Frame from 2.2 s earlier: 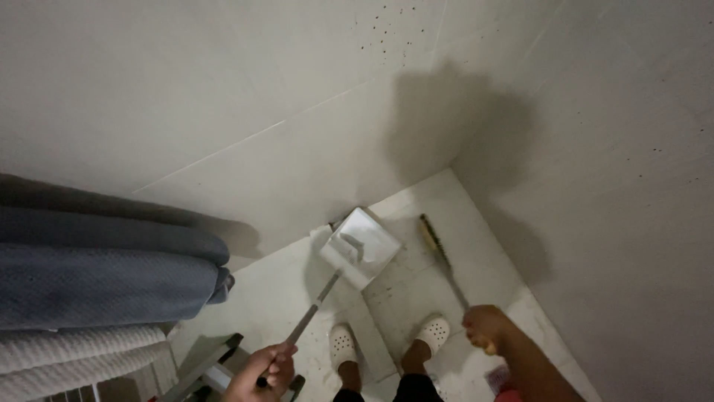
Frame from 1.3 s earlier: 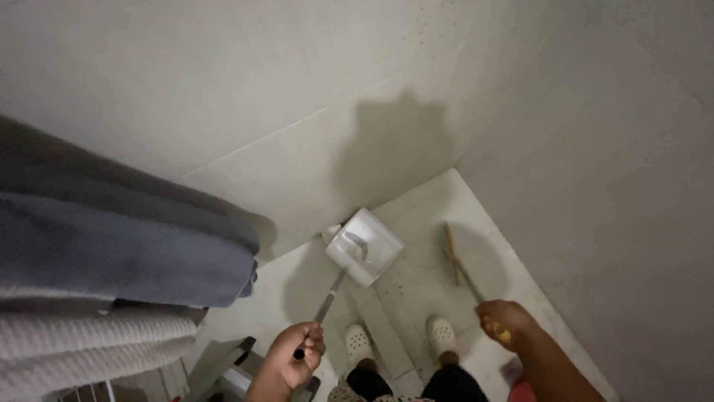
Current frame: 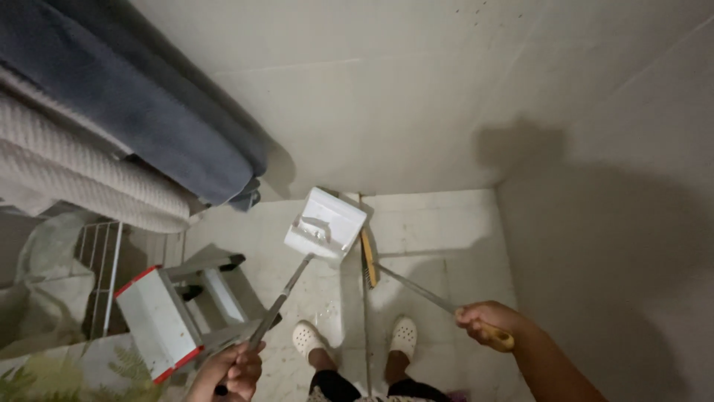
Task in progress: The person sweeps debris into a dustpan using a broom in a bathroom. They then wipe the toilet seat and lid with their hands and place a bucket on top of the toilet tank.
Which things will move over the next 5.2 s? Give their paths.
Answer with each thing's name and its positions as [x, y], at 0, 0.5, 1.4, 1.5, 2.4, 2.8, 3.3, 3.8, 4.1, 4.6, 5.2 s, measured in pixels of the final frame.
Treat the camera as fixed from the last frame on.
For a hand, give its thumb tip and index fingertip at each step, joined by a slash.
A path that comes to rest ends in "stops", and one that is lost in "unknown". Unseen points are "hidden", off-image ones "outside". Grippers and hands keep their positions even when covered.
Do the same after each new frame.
white long-handled dustpan: [324, 230] [312, 225] [379, 241] [387, 244] [381, 258] [391, 262] [393, 263] [402, 277] [433, 297] [489, 333] [514, 362]
yellow broom with metal handle: [419, 290] [432, 266] [507, 272] [511, 273] [458, 294] [510, 296] [468, 281] [459, 305] [533, 351] [522, 385] outside
left hand: [243, 342]/[254, 349] [242, 345]/[244, 353] [309, 327]/[308, 337] [321, 325]/[318, 334] [358, 301]/[355, 305] [350, 298]/[356, 301] [373, 296]/[374, 285] [381, 293]/[386, 289] [421, 327]/[424, 314] [447, 382]/[445, 385] [463, 375]/[461, 374]
right hand: [461, 317]/[467, 321] [446, 298]/[446, 304] [549, 310]/[543, 319] [547, 310]/[542, 319] [485, 340]/[482, 326] [503, 339]/[505, 337] [459, 334]/[461, 326] [491, 368]/[486, 346] outside outside outside

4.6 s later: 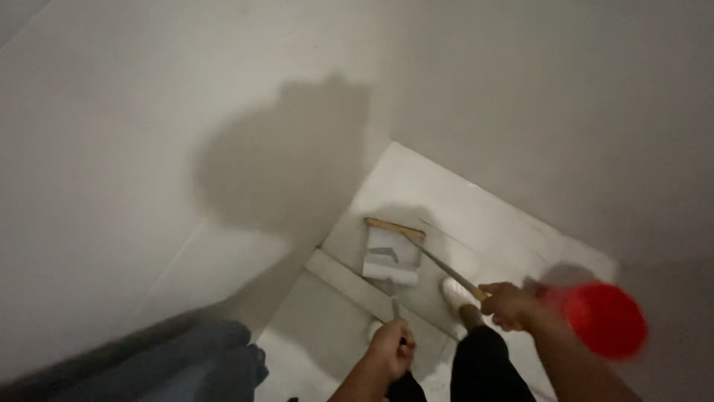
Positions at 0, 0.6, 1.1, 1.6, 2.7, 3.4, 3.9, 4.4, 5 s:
white long-handled dustpan: [392, 259] [421, 259] [430, 272] [504, 298] [491, 299] [450, 299] [456, 290] [439, 292] [438, 298]
yellow broom with metal handle: [440, 264] [531, 308] [536, 321] [585, 398] outside outside outside outside outside
left hand: [404, 324]/[405, 328] [406, 307]/[404, 310] [410, 310]/[407, 314] [452, 332]/[450, 337] [440, 313]/[436, 315] [409, 297]/[405, 295] [390, 272]/[385, 272] [399, 286]/[396, 286] [410, 290]/[415, 295]
right hand: [484, 309]/[479, 289] [525, 352]/[525, 355] [557, 400]/[554, 375] outside outside outside outside outside outside

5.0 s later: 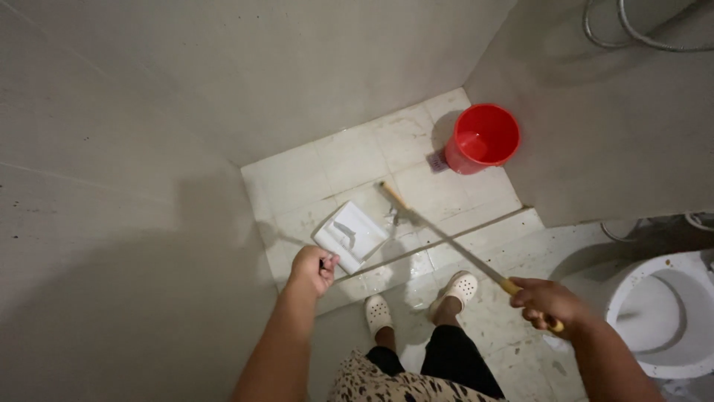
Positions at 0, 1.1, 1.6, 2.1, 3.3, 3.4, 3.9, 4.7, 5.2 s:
white long-handled dustpan: [347, 239] [352, 242] [348, 244] [336, 243] [329, 246] [328, 244] [319, 251] [306, 255] [342, 242]
yellow broom with metal handle: [461, 249] [462, 247] [412, 270] [462, 252] [419, 271] [402, 276] [440, 241] [384, 279] [419, 266]
left hand: [323, 255]/[330, 254] [339, 265]/[340, 262] [334, 267]/[332, 266] [308, 261]/[308, 266] [324, 277]/[321, 276] [323, 275]/[318, 274] [282, 293]/[284, 294] [289, 283]/[286, 287] [307, 276]/[304, 281]
right hand: [516, 300]/[511, 285] [491, 300]/[489, 281] [456, 325]/[456, 305] [486, 294]/[482, 282] [444, 325]/[440, 315] [433, 324]/[428, 309] [480, 286]/[476, 269] [434, 322]/[422, 299] [459, 323]/[451, 299]

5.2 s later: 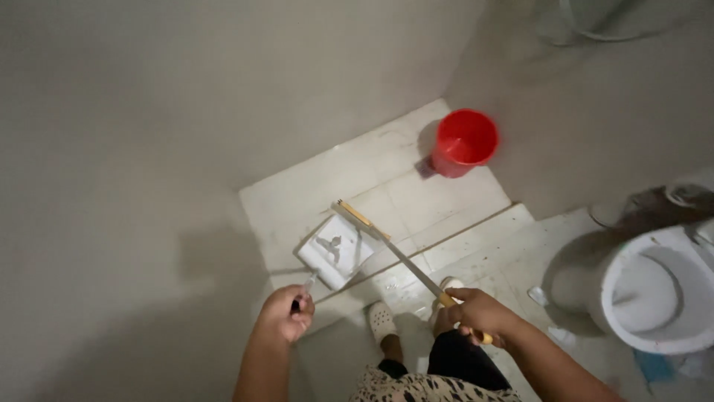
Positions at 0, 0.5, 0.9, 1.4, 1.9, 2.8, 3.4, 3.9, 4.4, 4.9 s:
white long-handled dustpan: [334, 252] [398, 234] [459, 232] [516, 238] [522, 261] [506, 267] [452, 234] [386, 232] [360, 253] [336, 260]
yellow broom with metal handle: [411, 267] [475, 266] [538, 279] [597, 304] [594, 337] [565, 347] [524, 297] [458, 276] [421, 281] [394, 277]
left hand: [303, 289]/[300, 294] [359, 264]/[354, 272] [413, 258]/[406, 263] [469, 249]/[460, 251] [476, 262]/[470, 263] [455, 267]/[446, 264] [406, 258]/[398, 259] [359, 260]/[353, 264] [316, 277]/[313, 281] [276, 292]/[276, 295]
right hand: [454, 317]/[445, 296] [501, 331]/[499, 306] [547, 340]/[545, 318] [593, 365]/[589, 343] [575, 393]/[576, 376] outside/[550, 388] [523, 369]/[526, 343] [475, 332]/[469, 311] [434, 315]/[430, 318] [410, 309]/[404, 294]

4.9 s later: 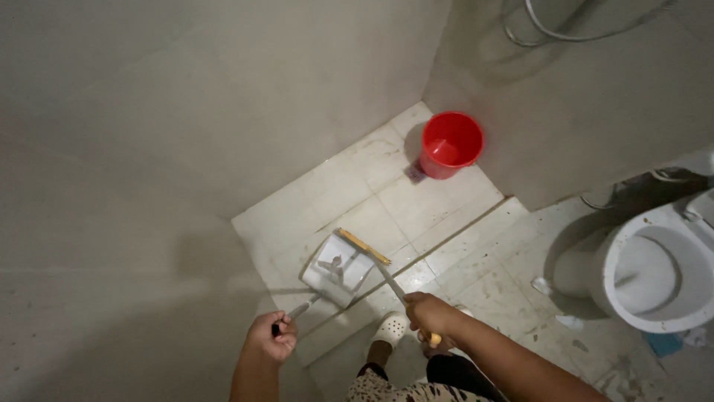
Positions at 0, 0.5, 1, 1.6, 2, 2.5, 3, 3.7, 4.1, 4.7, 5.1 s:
white long-handled dustpan: [336, 272] [303, 289] [242, 327] stops
yellow broom with metal handle: [393, 285] [361, 292] [292, 306] [248, 342] [219, 372] [220, 359] [239, 361] [201, 385] [170, 368] [201, 345] [202, 337]
left hand: [280, 314]/[280, 318] [224, 345]/[235, 346] [282, 347]/[256, 320] [226, 377]/[210, 372] outside outside/[171, 391] outside/[195, 395] [192, 354]/[169, 336] [129, 366]/[96, 350] [169, 377]/[137, 370] [173, 340]/[166, 339]
right hand: [411, 315]/[406, 300] [373, 316]/[370, 316] [298, 307]/[291, 316] [248, 383]/[230, 350] outside/[218, 391] outside/[236, 388] [256, 384]/[244, 378] [256, 316]/[246, 310] [263, 307]/[251, 304] [254, 337]/[249, 335] [244, 339]/[240, 335]

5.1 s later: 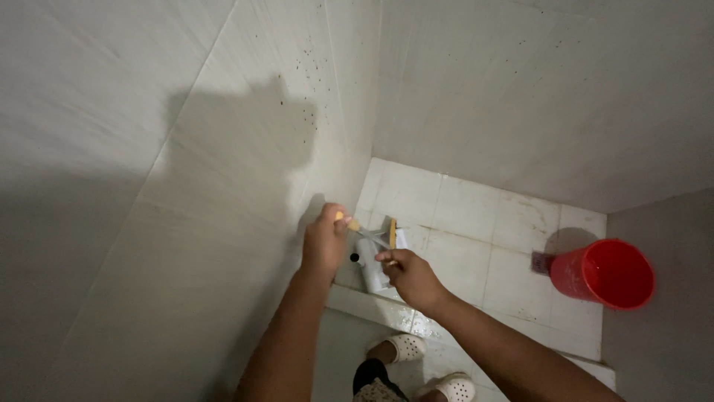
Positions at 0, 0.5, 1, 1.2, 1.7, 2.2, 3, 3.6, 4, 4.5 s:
yellow broom with metal handle: [370, 236] [366, 239] [359, 240] [360, 238] [378, 274] hidden hidden hidden hidden hidden
left hand: [346, 218]/[340, 213] [331, 219]/[332, 214] [328, 251]/[332, 215] [327, 262]/[340, 221] [443, 288]/[457, 261] outside/[638, 387] outside outside outside outside
right hand: [385, 265]/[379, 260] [383, 266]/[375, 259] [378, 267]/[368, 256] [383, 269]/[371, 247] [471, 306]/[473, 278] outside outside outside outside outside

